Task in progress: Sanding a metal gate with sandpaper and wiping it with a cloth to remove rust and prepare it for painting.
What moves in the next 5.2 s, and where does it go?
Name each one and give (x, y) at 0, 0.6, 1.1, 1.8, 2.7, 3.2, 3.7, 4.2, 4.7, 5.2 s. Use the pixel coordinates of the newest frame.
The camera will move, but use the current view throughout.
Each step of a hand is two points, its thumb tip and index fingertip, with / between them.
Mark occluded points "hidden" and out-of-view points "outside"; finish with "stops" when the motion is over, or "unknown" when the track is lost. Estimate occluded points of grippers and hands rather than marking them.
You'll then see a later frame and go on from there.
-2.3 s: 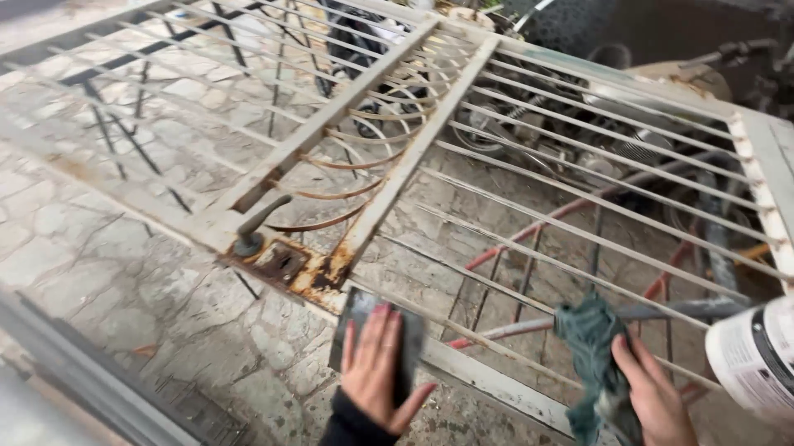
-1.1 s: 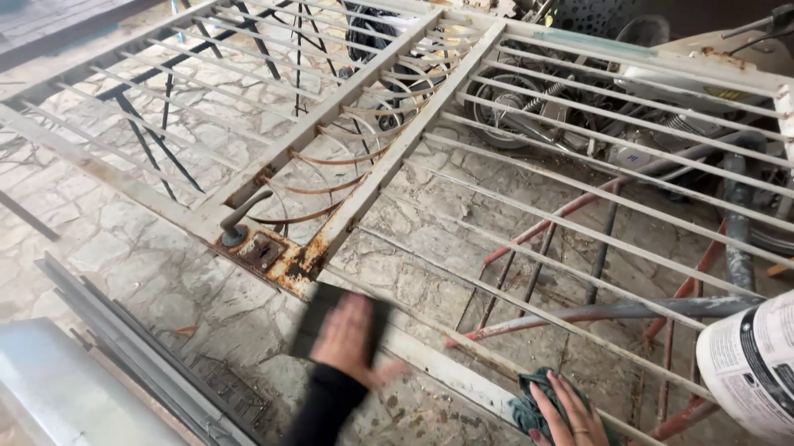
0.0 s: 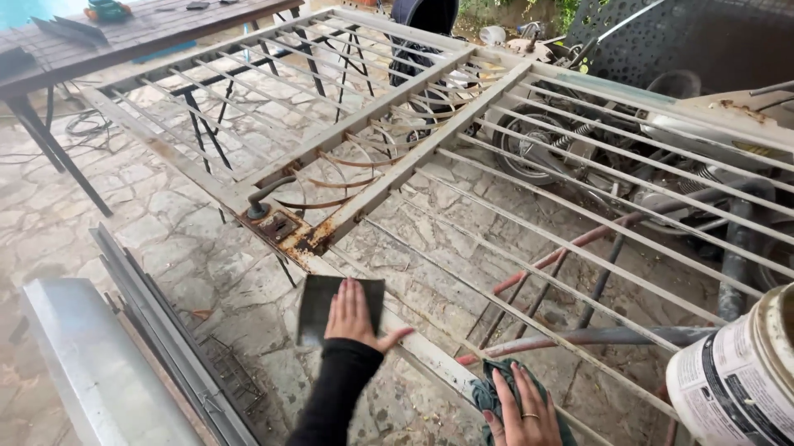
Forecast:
black sandpaper sheet: (340, 312) (374, 334) (354, 318) (359, 323) (362, 317) stops
left hand: (423, 339)/(366, 285) (429, 386)/(396, 313) (419, 390)/(393, 304) (422, 417)/(418, 323) (419, 408)/(416, 321) stops

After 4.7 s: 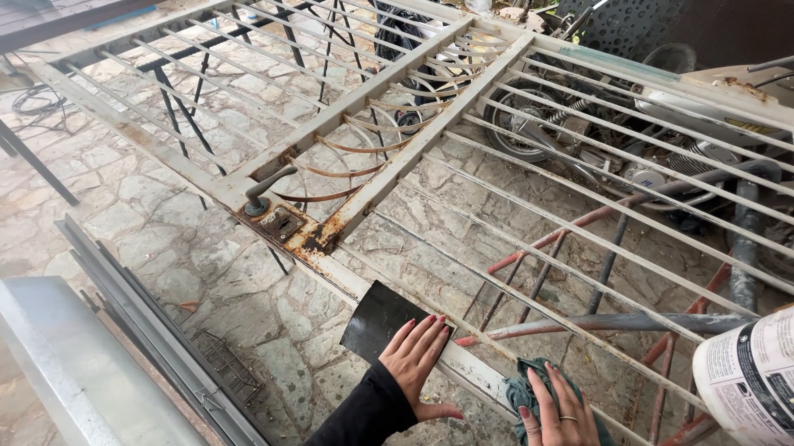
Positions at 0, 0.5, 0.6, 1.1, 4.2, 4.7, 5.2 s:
black sandpaper sheet: (390, 325) (390, 325) (390, 325) (355, 314) (306, 279) stops
dark green cloth: (545, 396) (545, 397) (545, 397) (546, 397) hidden hidden (561, 409)
left hand: (462, 421)/(448, 328) (461, 420)/(449, 328) (462, 420)/(448, 328) (426, 403)/(411, 309) (376, 355)/(361, 275) (382, 355)/(351, 256) (381, 331)/(341, 259)

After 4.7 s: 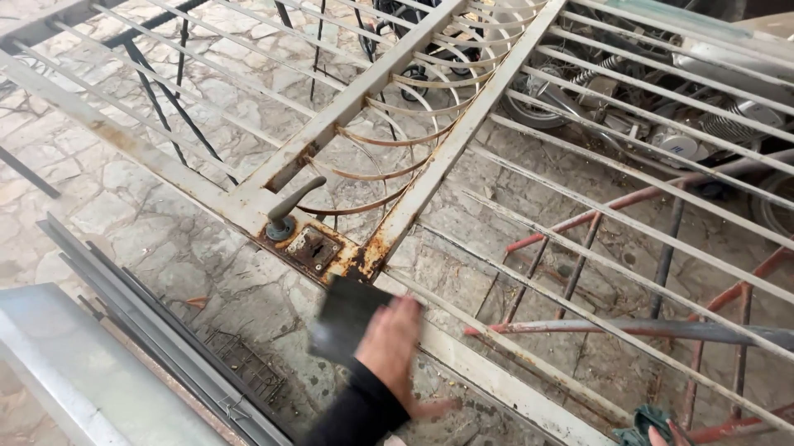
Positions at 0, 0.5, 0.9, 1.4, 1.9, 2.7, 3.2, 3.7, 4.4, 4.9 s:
black sandpaper sheet: (360, 322) (361, 333) (416, 371) (412, 365) (403, 359) (416, 370) (477, 402) (393, 355) (325, 298) (309, 287)
dark green cloth: hidden (640, 436) (634, 436) (644, 442) outside outside outside outside (607, 415) (421, 322)
left hand: (453, 406)/(419, 304) (456, 385)/(404, 304) outside/(479, 363) outside/(472, 351) (465, 430)/(465, 341) (481, 437)/(474, 353) outside/(542, 402) (456, 407)/(453, 335) (386, 351)/(373, 281) (367, 337)/(353, 271)

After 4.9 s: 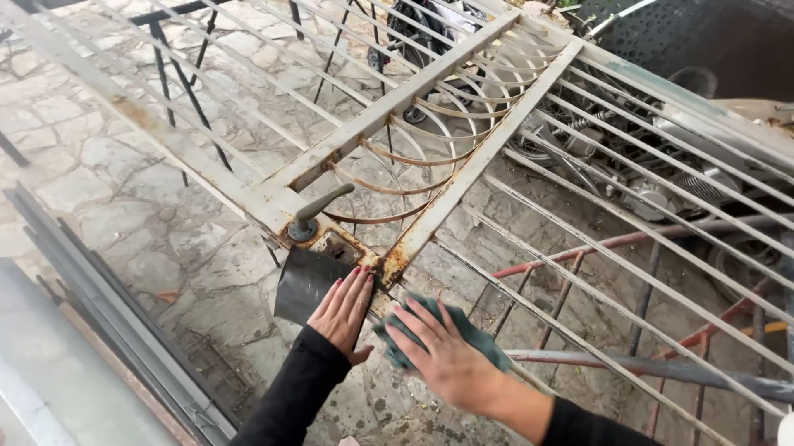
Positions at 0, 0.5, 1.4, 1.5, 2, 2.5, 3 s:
black sandpaper sheet: (321, 290) (321, 291) (384, 344) (339, 308) (398, 348) (341, 311) (421, 365)
dark green cloth: (437, 336) (540, 421) outside (587, 445) (568, 444) outside outside
left hand: (370, 347)/(370, 279) (371, 345)/(363, 279) (434, 439)/(440, 357) (390, 378)/(391, 298) (433, 407)/(457, 353) (366, 324)/(382, 289) (452, 392)/(469, 359)
right hand: (404, 366)/(388, 328) outside/(502, 424) outside/(576, 429) outside/(578, 433) outside outside/(554, 438) outside/(559, 441)

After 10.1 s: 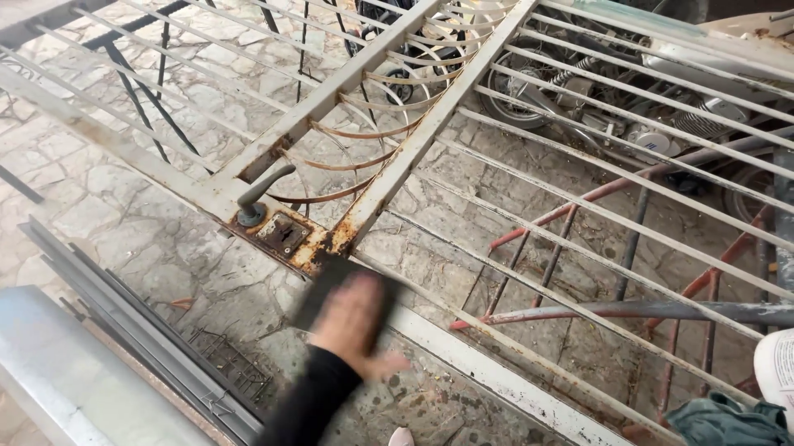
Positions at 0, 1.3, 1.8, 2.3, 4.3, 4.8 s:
black sandpaper sheet: (346, 302) (319, 293) (398, 347) (425, 363) (328, 299) (396, 343)
dark green cloth: (729, 422) hidden hidden (688, 426) hidden hidden
left hand: (403, 362)/(366, 286) (368, 367)/(345, 272) (441, 436)/(431, 333) (470, 438)/(450, 344) (383, 354)/(341, 279) (457, 396)/(403, 307)

